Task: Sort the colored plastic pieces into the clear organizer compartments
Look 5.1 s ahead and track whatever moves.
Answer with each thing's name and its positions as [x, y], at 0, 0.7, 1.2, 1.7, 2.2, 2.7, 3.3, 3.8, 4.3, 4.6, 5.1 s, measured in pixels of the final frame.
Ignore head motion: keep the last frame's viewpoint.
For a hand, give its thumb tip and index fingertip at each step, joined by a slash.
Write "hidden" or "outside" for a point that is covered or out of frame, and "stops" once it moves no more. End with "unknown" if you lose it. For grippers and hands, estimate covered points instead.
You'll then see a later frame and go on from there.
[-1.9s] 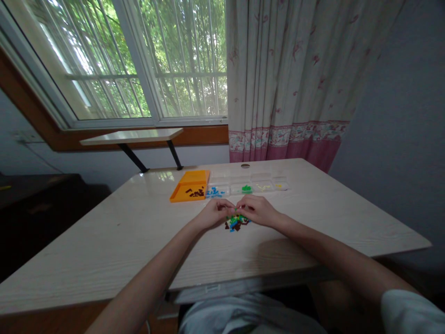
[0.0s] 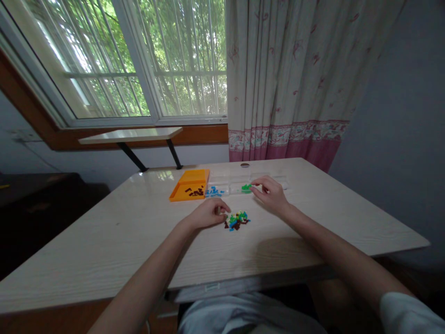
small cream plastic piece: [229, 214] [228, 212] [232, 205] [235, 207] [235, 206] [242, 195] [253, 183] [252, 183] hidden hidden hidden
small brown plastic piece: hidden hidden hidden hidden hidden hidden hidden [226, 222] [228, 216] [232, 207] [234, 206]
left hand: [224, 217]/[229, 213] [227, 211]/[227, 213] [231, 205]/[231, 208] [235, 208]/[234, 211] [234, 207]/[234, 212] [230, 211]/[229, 212] [228, 223]/[227, 223] [226, 225]/[228, 222] [226, 218]/[226, 218] [228, 209]/[231, 207] [232, 208]/[233, 207]
right hand: [252, 188]/[251, 186] [253, 186]/[251, 183] [240, 205]/[238, 203] [238, 209]/[237, 208] [238, 209]/[237, 207] [245, 199]/[243, 198] [256, 186]/[254, 185] [254, 185]/[252, 184] [253, 187]/[249, 185] [237, 211]/[233, 209] [237, 210]/[236, 206]

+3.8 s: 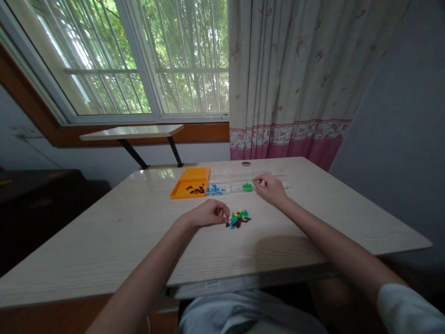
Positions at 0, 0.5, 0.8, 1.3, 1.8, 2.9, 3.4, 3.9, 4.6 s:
small brown plastic piece: [227, 220] [229, 214] [234, 205] [236, 204] [236, 203] [226, 189] [225, 187] [196, 186] hidden
small cream plastic piece: hidden hidden hidden hidden hidden hidden [248, 210] [248, 204] [238, 202]
left hand: [228, 222]/[229, 220] [227, 215]/[228, 215] [230, 206]/[232, 205] [234, 206]/[235, 205] [234, 204]/[234, 204] [224, 191]/[225, 191] [222, 190]/[224, 189] [196, 185]/[195, 183] [236, 205]/[234, 205]
right hand: [256, 182]/[254, 181] [255, 185]/[251, 183] [238, 208]/[235, 206] [239, 208]/[237, 204] [239, 207]/[237, 203] [253, 206]/[247, 206] [252, 211]/[249, 212] [251, 206]/[249, 207] [239, 204]/[238, 205]

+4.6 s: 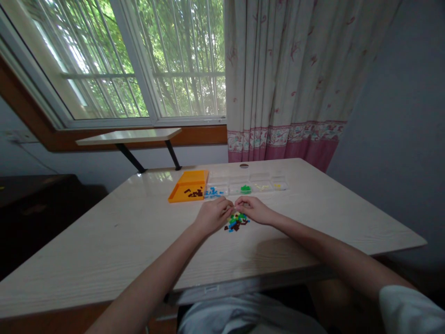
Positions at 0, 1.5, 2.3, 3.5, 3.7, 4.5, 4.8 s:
small cream plastic piece: [234, 206] [234, 206] [251, 185] hidden hidden hidden hidden
small cream plastic piece: hidden hidden hidden [235, 206] [235, 207] [246, 190] [250, 185]
left hand: [233, 209]/[231, 209] [233, 208]/[233, 208] [227, 218]/[226, 220] [235, 207]/[234, 210] [235, 207]/[233, 212] [230, 211]/[232, 212] [230, 216]/[233, 216]
right hand: [236, 208]/[235, 209] [239, 208]/[237, 207] [253, 189]/[251, 188] [238, 209]/[236, 206] [238, 210]/[236, 207] [248, 194]/[247, 191] [252, 189]/[251, 186]

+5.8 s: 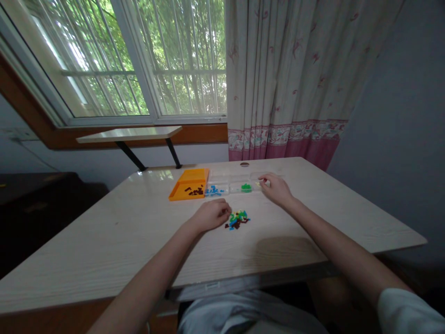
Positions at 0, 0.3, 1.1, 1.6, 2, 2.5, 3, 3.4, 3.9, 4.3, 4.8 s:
small cream plastic piece: hidden [233, 208] [236, 204] [250, 185] [250, 184] [248, 182] hidden hidden hidden hidden hidden
small yellow plastic piece: hidden hidden hidden hidden hidden hidden [234, 213] [235, 206] [236, 205] [235, 205] [249, 190]
left hand: [228, 215]/[229, 215] [230, 208]/[231, 209] [233, 206]/[234, 207] [232, 212]/[234, 214] [229, 214]/[237, 214] [227, 214]/[234, 213] [232, 213]/[234, 215] [233, 207]/[234, 208] [233, 207]/[233, 208] [233, 208]/[234, 209] [230, 227]/[225, 223]
right hand: [262, 182]/[259, 180] [243, 204]/[240, 201] [241, 207]/[239, 206] [252, 188]/[249, 186] [252, 187]/[250, 186] [251, 183]/[249, 182] [244, 199]/[242, 199] [238, 209]/[237, 207] [237, 209]/[236, 207] [238, 209]/[237, 208] [251, 192]/[248, 193]

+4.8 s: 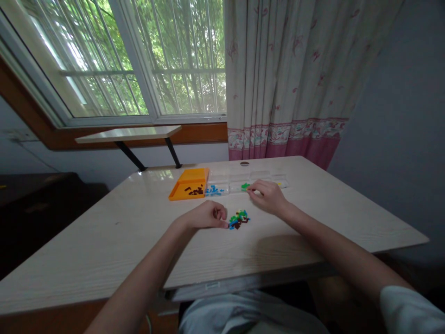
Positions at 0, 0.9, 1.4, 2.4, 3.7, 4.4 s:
small yellow plastic piece: [248, 189] [258, 179] [282, 178] hidden hidden hidden
small brown plastic piece: [227, 225] [228, 214] [228, 214] [233, 205] [224, 190] [220, 187]
left hand: [228, 227]/[224, 223] [226, 215]/[228, 215] [225, 215]/[228, 217] [232, 205]/[233, 207] [222, 193]/[222, 192] [218, 189]/[219, 189]
right hand: [250, 192]/[247, 192] [261, 182]/[259, 181] [284, 179]/[283, 179] [236, 207]/[234, 206] [245, 219]/[245, 217] [247, 222]/[246, 219]

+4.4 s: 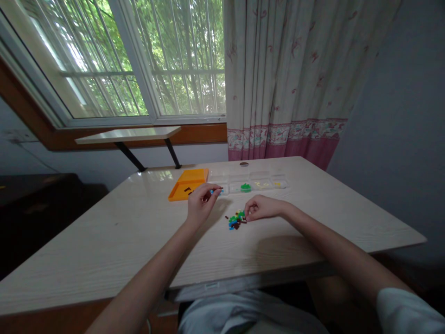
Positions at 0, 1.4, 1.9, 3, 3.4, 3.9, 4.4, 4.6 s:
small brown plastic piece: [245, 219] [236, 203] [236, 202] [220, 189] [199, 187] hidden hidden hidden
small blue plastic piece: hidden [249, 219] [249, 219] [249, 220] [249, 219] [240, 201] [236, 204] [235, 205]
left hand: [220, 191]/[220, 190] [235, 204]/[235, 205] [235, 204]/[234, 204] [219, 192]/[219, 189] [199, 186]/[198, 185] [231, 205]/[233, 206] stops
right hand: [248, 222]/[246, 220] [239, 205]/[237, 205] [239, 205]/[237, 204] [252, 222]/[250, 220] [252, 222]/[250, 221] [241, 201]/[240, 201] [238, 206]/[237, 205] [238, 206]/[237, 205]

